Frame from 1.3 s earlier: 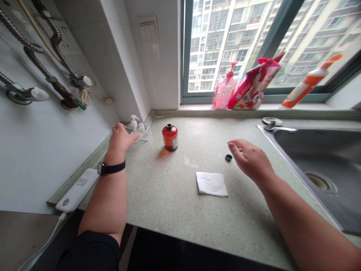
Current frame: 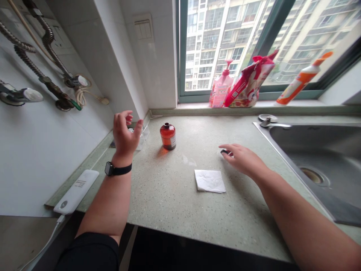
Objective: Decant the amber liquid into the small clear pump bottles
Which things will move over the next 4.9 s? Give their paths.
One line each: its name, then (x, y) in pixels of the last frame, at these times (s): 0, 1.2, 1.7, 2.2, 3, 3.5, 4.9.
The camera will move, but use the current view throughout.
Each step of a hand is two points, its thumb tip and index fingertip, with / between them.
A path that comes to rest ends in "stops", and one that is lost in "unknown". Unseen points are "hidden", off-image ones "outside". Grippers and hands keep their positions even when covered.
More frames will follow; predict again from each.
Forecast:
amber bottle: (168, 137) (170, 136) (186, 145) (193, 153) (193, 155) stops
small black cap: (225, 153) (216, 153) (213, 150) (213, 147) (210, 152) (211, 153) (210, 155)
left hand: (141, 121)/(132, 113) (177, 143)/(168, 132) (191, 157)/(184, 136) (195, 164)/(193, 141) (194, 166)/(192, 146) (193, 166)/(193, 148) (194, 166)/(196, 149)
right hand: (223, 153)/(219, 150) (217, 156)/(211, 149) (214, 153)/(211, 149) (213, 153)/(212, 145) (214, 154)/(207, 150) (212, 157)/(208, 151) (212, 159)/(210, 155)

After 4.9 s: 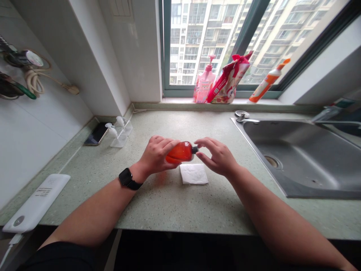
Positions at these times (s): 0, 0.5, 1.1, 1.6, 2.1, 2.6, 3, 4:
amber bottle: (179, 152) (179, 152) (160, 131) (140, 125) (136, 126) stops
small black cap: (195, 150) (194, 150) (168, 125) (139, 118) (133, 117) stops
left hand: (179, 161)/(180, 144) (179, 161)/(179, 144) (166, 142)/(155, 123) (148, 133)/(134, 123) (143, 133)/(128, 118) (143, 131)/(133, 112) (153, 134)/(153, 137) (169, 146)/(158, 155)
right hand: (196, 153)/(194, 149) (192, 153)/(195, 153) (196, 149)/(194, 143) (192, 151)/(191, 144) (191, 153)/(189, 145) (190, 154)/(188, 146) (195, 146)/(195, 149) (189, 150)/(195, 160)

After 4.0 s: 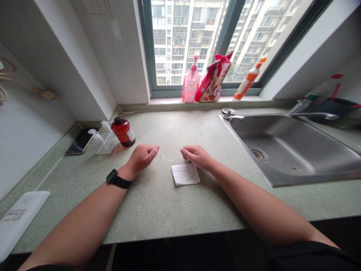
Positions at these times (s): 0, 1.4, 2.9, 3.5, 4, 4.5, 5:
amber bottle: (124, 132) (124, 132) (158, 143) (170, 156) stops
small black cap: (117, 120) (117, 120) (164, 135) (182, 152) stops
left hand: (159, 149)/(148, 159) (131, 132)/(107, 116) (167, 153)/(157, 133) (174, 166)/(172, 145) stops
right hand: (180, 151)/(186, 160) (179, 156)/(187, 162) (183, 150)/(180, 148) (181, 156)/(182, 151) (183, 154)/(179, 151) (183, 156)/(184, 142) (185, 155)/(183, 149)

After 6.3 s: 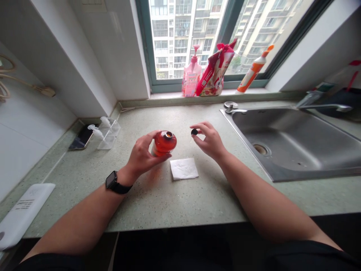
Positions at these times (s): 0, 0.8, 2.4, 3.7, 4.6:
amber bottle: (164, 144) (179, 128) (184, 125) stops
small clear square bottle: (105, 142) (105, 142) (104, 141) (160, 155) (159, 153)
white pump head with tube: (96, 132) (96, 132) (98, 130) (176, 152) (176, 149)
left hand: (170, 156)/(161, 133) (186, 132)/(176, 119) (112, 138)/(95, 131) (167, 162)/(166, 143) (167, 161)/(162, 139)
right hand: (193, 135)/(189, 130) (198, 136)/(195, 133) (190, 138)/(187, 138) (172, 155)/(176, 153) (175, 153)/(178, 129)

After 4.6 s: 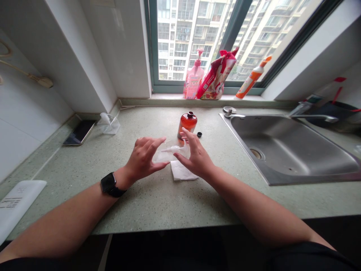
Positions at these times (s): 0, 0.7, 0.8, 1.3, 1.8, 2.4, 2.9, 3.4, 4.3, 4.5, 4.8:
small clear square bottle: (162, 153) (161, 151) (162, 154) (162, 154) (156, 148) (156, 145) (155, 144) (155, 144) (147, 133) (153, 131) (164, 134)
white pump head with tube: (178, 149) (177, 146) (178, 149) (178, 151) (188, 146) (206, 128) (218, 132) (213, 137) stops
left hand: (168, 161)/(166, 138) (167, 160)/(164, 137) (167, 161)/(165, 138) (167, 162)/(167, 141) (163, 155)/(159, 135) (161, 152)/(155, 133) (160, 152)/(154, 133) (160, 152)/(154, 133) (152, 138)/(140, 126) (158, 138)/(148, 126) (167, 140)/(158, 127)
right hand: (177, 153)/(182, 129) (175, 155)/(183, 128) (175, 155)/(183, 127) (175, 154)/(176, 136) (182, 149)/(180, 141) (201, 132)/(201, 127) (216, 135)/(214, 130) (211, 141)/(212, 136) (203, 130)/(203, 123) (193, 133)/(197, 122) (182, 133)/(193, 121)

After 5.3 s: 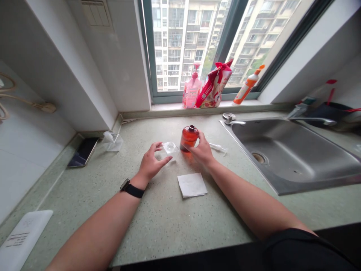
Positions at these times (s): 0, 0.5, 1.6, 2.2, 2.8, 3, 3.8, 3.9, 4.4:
right hand: (184, 145)/(192, 131) (184, 145)/(193, 129) (185, 148)/(192, 134) (187, 148)/(188, 135) (191, 148)/(186, 136) (191, 148)/(186, 136) (194, 147)/(186, 134) stops

